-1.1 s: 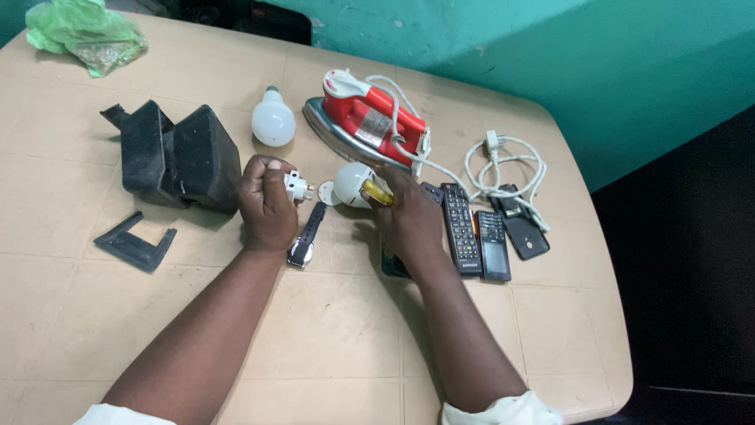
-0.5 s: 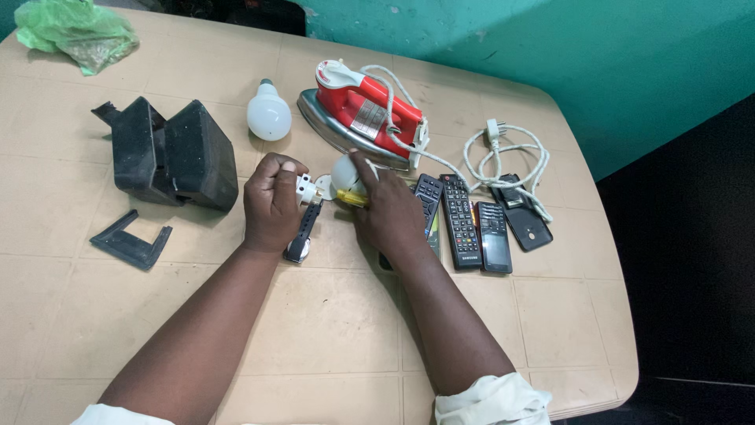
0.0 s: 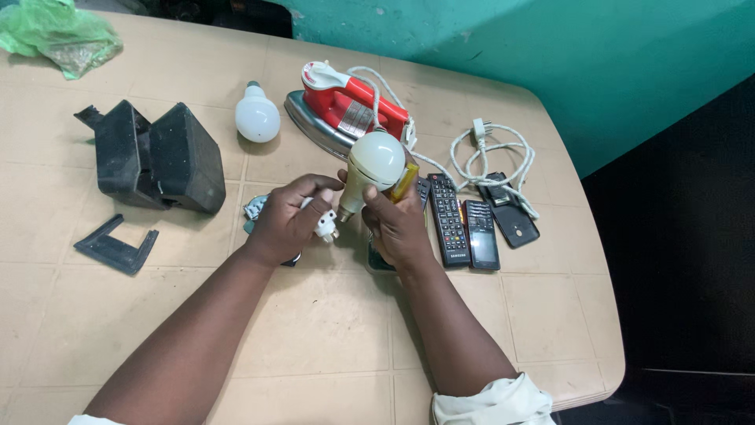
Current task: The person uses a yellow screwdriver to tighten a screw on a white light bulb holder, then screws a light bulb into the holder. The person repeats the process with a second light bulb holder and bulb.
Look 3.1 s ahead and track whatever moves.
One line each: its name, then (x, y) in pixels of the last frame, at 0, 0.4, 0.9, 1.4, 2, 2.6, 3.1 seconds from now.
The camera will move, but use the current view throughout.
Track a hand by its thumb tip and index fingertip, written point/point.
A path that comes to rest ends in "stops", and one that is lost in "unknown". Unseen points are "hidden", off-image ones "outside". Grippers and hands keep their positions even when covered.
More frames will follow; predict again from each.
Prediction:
white light bulb with metal base: (372, 169) (374, 172) (376, 192) (376, 193) (379, 191) (376, 192) (372, 195)
white light bulb holder: (324, 222) (328, 242) (318, 222) (323, 222) (329, 224) (322, 214) (300, 187)
yellow screwdriver: (403, 183) (407, 184) (426, 175) stops
left hand: (332, 195)/(339, 189) (349, 227)/(358, 213) (320, 192)/(343, 180) (323, 191)/(332, 179) (331, 196)/(335, 186) (317, 179)/(327, 182) (276, 153)/(296, 176)
right hand: (367, 187)/(386, 150) (366, 181)/(389, 157) (404, 175)/(391, 175) (410, 166)/(387, 181) (394, 185)/(388, 180) (392, 182)/(389, 182) (390, 174)/(390, 193)

